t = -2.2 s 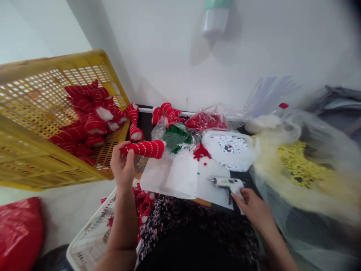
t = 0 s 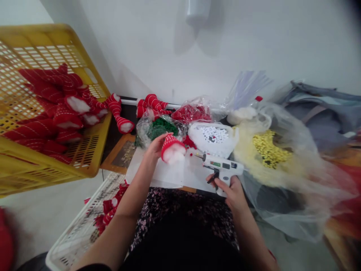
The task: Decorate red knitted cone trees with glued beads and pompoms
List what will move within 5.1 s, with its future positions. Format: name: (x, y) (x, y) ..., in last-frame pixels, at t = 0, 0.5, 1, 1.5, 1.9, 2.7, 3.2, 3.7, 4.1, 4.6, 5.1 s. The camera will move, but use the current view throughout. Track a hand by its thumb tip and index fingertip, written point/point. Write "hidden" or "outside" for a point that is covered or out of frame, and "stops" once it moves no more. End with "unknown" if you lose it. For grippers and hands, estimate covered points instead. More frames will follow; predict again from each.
red knitted cone tree: (172, 148) (182, 157) (181, 155) (182, 156) (182, 156) (182, 157) (180, 157) (180, 157) (184, 158) stops
white hot glue gun: (223, 168) (214, 171) (211, 171) (211, 172) (214, 170) (210, 169) (212, 165) (211, 168) (211, 175) (208, 176) (213, 173)
left hand: (170, 135)/(174, 134) (178, 143)/(178, 138) (180, 142)/(181, 138) (180, 142)/(182, 138) (180, 142)/(182, 138) (179, 142)/(182, 138) (178, 144)/(182, 137) (178, 143)/(182, 137) (184, 143)/(186, 139) stops
right hand: (214, 177)/(211, 179) (207, 179)/(204, 182) (206, 179)/(204, 185) (205, 179)/(207, 188) (208, 177)/(205, 179) (205, 175)/(204, 177) (206, 172)/(205, 182) (205, 173)/(206, 182) (205, 181)/(201, 180) (203, 183)/(201, 180) (207, 180)/(205, 175)

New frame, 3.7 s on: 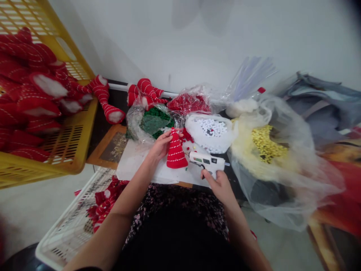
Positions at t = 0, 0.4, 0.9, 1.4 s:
white hot glue gun: (209, 163) (209, 172) (206, 173) (212, 169)
left hand: (174, 137)/(179, 130) (181, 137)/(183, 132) stops
right hand: (203, 170)/(203, 178) (203, 179)/(199, 176) (201, 180)/(198, 177) (206, 177)/(203, 171)

